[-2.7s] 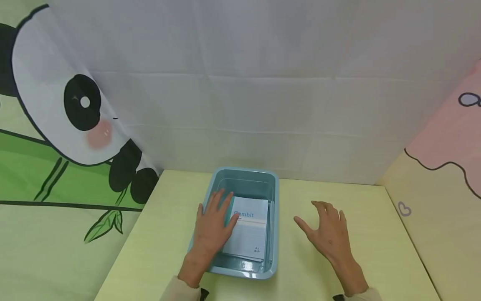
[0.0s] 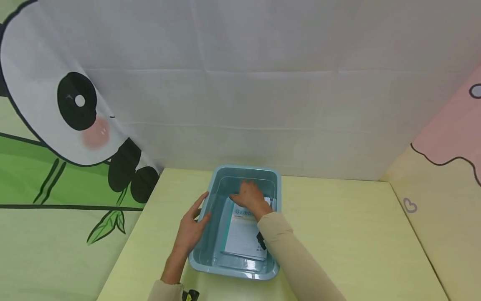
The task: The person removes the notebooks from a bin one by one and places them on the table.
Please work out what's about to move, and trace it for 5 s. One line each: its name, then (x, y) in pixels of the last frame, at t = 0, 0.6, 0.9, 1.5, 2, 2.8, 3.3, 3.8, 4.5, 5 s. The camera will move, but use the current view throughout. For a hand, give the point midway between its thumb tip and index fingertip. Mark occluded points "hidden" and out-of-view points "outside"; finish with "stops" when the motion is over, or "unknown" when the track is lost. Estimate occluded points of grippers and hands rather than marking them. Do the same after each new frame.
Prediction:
light blue Gambit notebook: (247, 227) (247, 227) (245, 228) (245, 233) (244, 236) (242, 220) (252, 203) (272, 201) (324, 208) (350, 226)
right hand: (229, 193) (229, 195) (229, 200) (227, 206) (228, 207) (225, 187) (235, 168) (256, 164) (307, 172) (323, 191)

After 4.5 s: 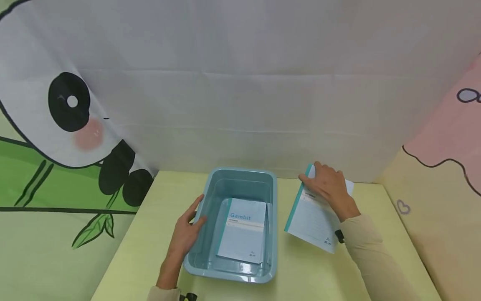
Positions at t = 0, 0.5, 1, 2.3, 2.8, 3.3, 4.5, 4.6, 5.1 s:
light blue Gambit notebook: (319, 209) (345, 228) (354, 232) stops
right hand: (302, 174) (318, 193) (324, 201) (312, 190) (290, 180) (261, 182) (224, 189) (225, 193) (226, 194)

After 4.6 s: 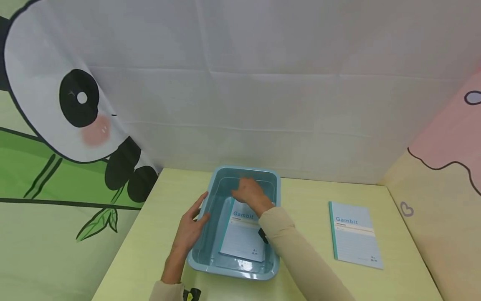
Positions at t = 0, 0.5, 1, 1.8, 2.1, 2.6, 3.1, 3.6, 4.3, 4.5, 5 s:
light blue Gambit notebook: (244, 229) (244, 229) (244, 229) (245, 232) (245, 233) (246, 233) (245, 234) (246, 229) (242, 219) (244, 213) (256, 209)
right hand: (229, 191) (229, 193) (228, 202) (228, 208) (228, 209) (228, 207) (227, 207) (224, 202) (220, 188) (224, 181) (240, 176)

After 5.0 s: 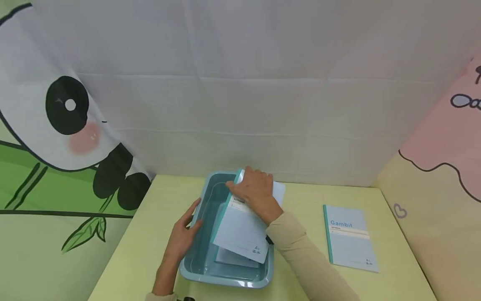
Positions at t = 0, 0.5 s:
light blue Gambit notebook: (248, 216) (269, 215)
right hand: (233, 182) (255, 179)

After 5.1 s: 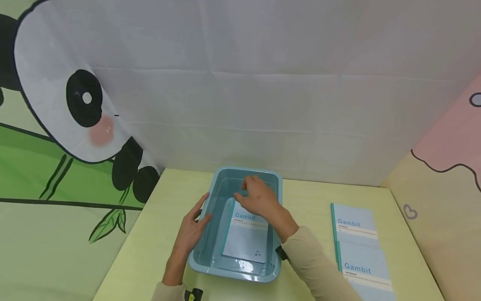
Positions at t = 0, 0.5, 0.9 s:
left hand: (204, 203) (205, 203) (214, 192)
right hand: (232, 193) (227, 193) (233, 179)

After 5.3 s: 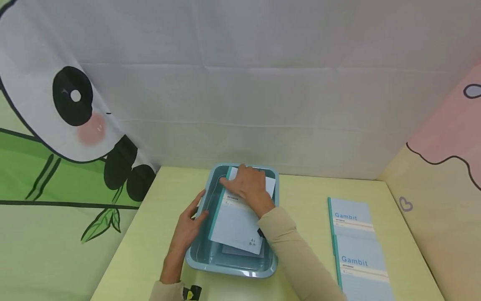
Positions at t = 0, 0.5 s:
light blue Gambit notebook: (242, 211) (257, 203)
right hand: (226, 177) (244, 168)

